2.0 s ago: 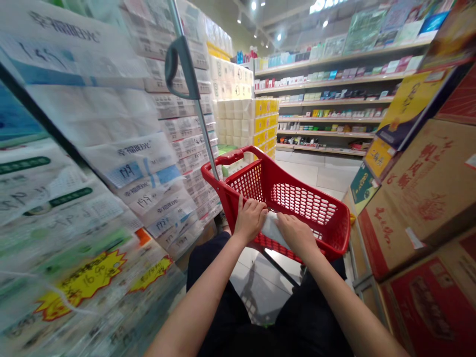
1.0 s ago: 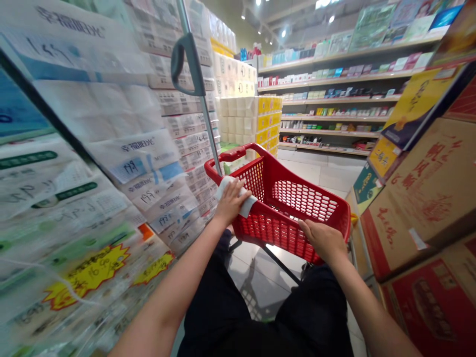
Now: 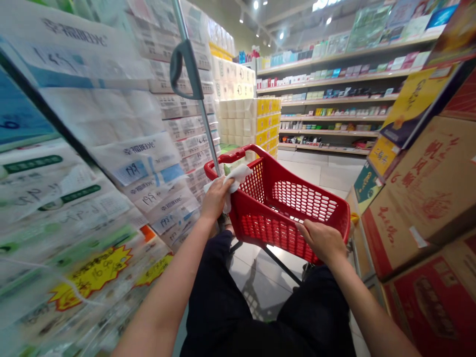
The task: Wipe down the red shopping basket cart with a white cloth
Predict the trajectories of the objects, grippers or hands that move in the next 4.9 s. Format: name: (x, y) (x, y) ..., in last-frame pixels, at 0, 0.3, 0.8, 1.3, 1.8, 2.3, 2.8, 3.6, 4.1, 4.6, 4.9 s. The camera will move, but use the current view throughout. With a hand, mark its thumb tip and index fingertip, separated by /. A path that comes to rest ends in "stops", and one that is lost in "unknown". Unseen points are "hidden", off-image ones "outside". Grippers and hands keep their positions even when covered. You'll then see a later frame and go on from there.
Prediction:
white cloth: (231, 179) (258, 201) (249, 190) (282, 218) (285, 230) (282, 228) (302, 242) (287, 240) (327, 252) (305, 258) (300, 259)
left hand: (227, 192)/(236, 182) (255, 212)/(264, 202) (241, 204)/(251, 193) (287, 234)/(292, 219) (279, 220)/(285, 210) (274, 218)/(278, 212) (265, 218)/(273, 212) (268, 217)/(272, 216) (267, 220)/(270, 221) (274, 222)/(269, 220) (275, 220)/(271, 217)
right hand: (299, 227)/(309, 234) (294, 227)/(305, 233) (295, 228)/(304, 232) (291, 227)/(296, 229) (294, 226)/(293, 223) (283, 217)/(284, 215) (303, 237)/(305, 233) (290, 235)/(292, 233) (336, 240)/(331, 239) (302, 255)/(303, 249) (300, 258)/(302, 250)

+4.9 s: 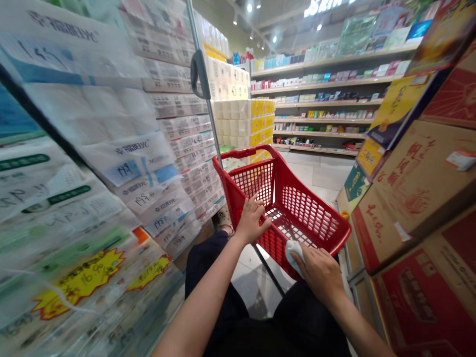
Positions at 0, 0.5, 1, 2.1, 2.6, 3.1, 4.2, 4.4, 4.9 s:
red shopping basket cart: (277, 205) (282, 201) (274, 202) (268, 199) (262, 200) (261, 200) (257, 201) stops
white cloth: (295, 255) (273, 244) (302, 237) (280, 241) (289, 237) (285, 244) (278, 230) (282, 227) (284, 199)
left hand: (270, 218)/(266, 216) (271, 218)/(274, 219) (262, 213)/(266, 212) (280, 237)/(273, 232) (254, 234)/(258, 231) (276, 247)/(266, 246) (263, 248)/(252, 247) (265, 249)/(254, 248) (261, 252)/(250, 251)
right hand: (295, 253)/(297, 246) (276, 245)/(275, 230) (309, 235)/(309, 228) (284, 242)/(284, 238) (297, 243)/(289, 235) (290, 248)/(284, 240) (280, 244)/(275, 239) (284, 231)/(278, 229) (284, 197)/(280, 197)

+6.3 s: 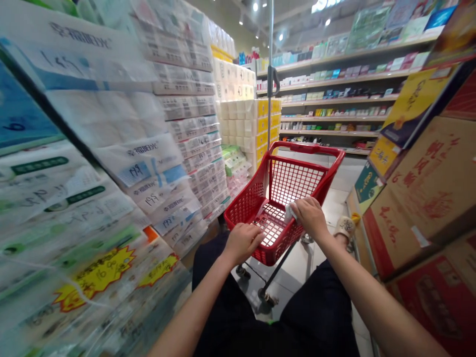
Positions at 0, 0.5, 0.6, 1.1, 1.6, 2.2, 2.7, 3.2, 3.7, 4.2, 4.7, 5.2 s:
red shopping basket cart: (280, 201) (294, 199) (296, 199) (297, 200) (297, 200) (297, 198) (298, 199) (301, 199) (306, 199) (303, 201) (299, 199) (292, 200)
white cloth: (292, 211) (277, 224) (270, 228) (323, 196) (258, 227) (291, 212) (266, 236) (289, 233) (276, 239) (262, 245) (283, 254) (258, 240)
left hand: (265, 236)/(262, 237) (273, 237)/(264, 238) (271, 237)/(262, 238) (260, 233)/(252, 236) (263, 234)/(255, 236) (271, 235)/(265, 232) (270, 241)/(270, 218) (293, 249)/(291, 225) (284, 245)/(277, 219) (257, 237)/(266, 234) (278, 256)/(283, 247) (255, 232)/(258, 226)
right hand: (292, 206)/(294, 209) (271, 228)/(270, 226) (272, 228)/(271, 224) (319, 197)/(318, 192) (264, 234)/(257, 221) (294, 214)/(291, 207) (267, 238)/(263, 230) (293, 228)/(288, 223) (283, 239)/(279, 218) (298, 228)/(292, 228) (305, 225)/(300, 234) (299, 219)/(301, 228)

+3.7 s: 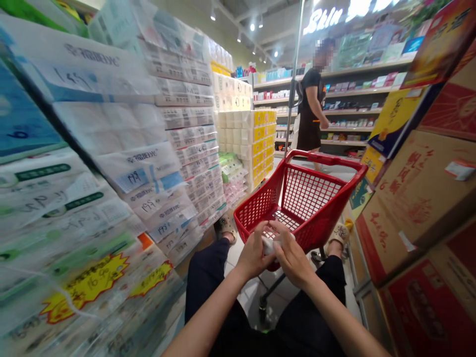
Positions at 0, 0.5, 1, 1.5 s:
red shopping basket cart: (297, 205) (295, 207) (291, 205) (285, 206)
white cloth: (269, 244) (256, 250) (276, 259) (253, 245)
left hand: (276, 250)/(270, 224) (251, 242)/(260, 239) (271, 261)/(276, 252) (249, 237)/(253, 232)
right hand: (275, 243)/(272, 223) (290, 233)/(285, 233) (296, 230)/(293, 239) (291, 225)/(293, 233)

